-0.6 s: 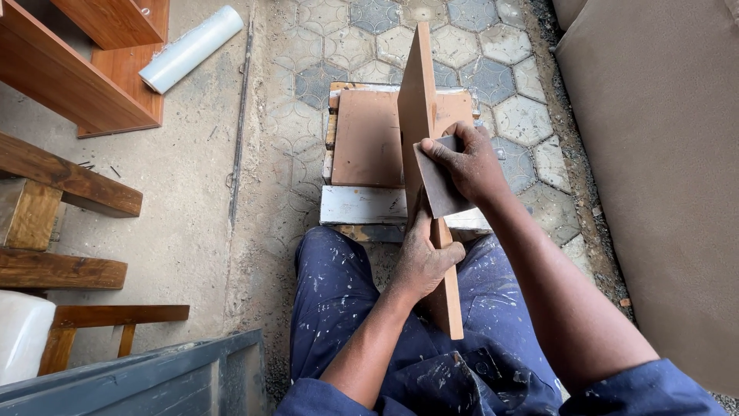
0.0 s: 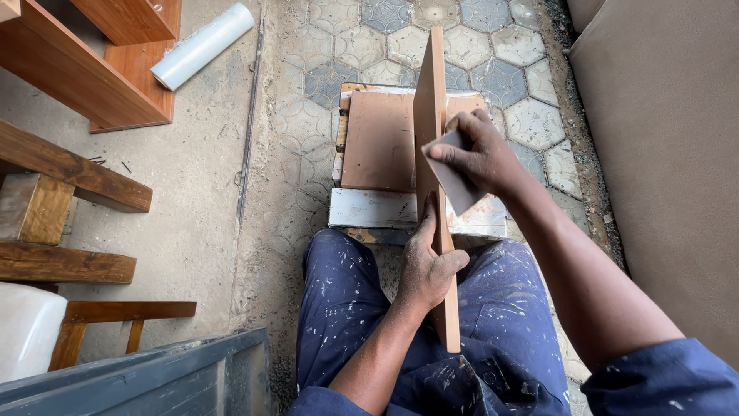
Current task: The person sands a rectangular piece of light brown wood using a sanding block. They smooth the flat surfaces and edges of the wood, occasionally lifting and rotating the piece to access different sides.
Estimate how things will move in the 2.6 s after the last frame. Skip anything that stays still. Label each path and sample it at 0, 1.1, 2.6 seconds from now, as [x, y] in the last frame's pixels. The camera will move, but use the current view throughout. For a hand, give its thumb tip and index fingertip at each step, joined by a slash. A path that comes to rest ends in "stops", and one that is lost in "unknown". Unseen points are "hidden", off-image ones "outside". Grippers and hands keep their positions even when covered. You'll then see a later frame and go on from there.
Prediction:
light brown notched wooden board: [435, 185] [436, 179] [416, 138]
dark sanding block: [454, 176] [480, 192] [455, 196]
left hand: [460, 250]/[437, 190] [445, 182]/[436, 197] [403, 166]/[397, 149]
right hand: [427, 148]/[449, 136] [476, 175]/[490, 153] [442, 210]/[438, 196]

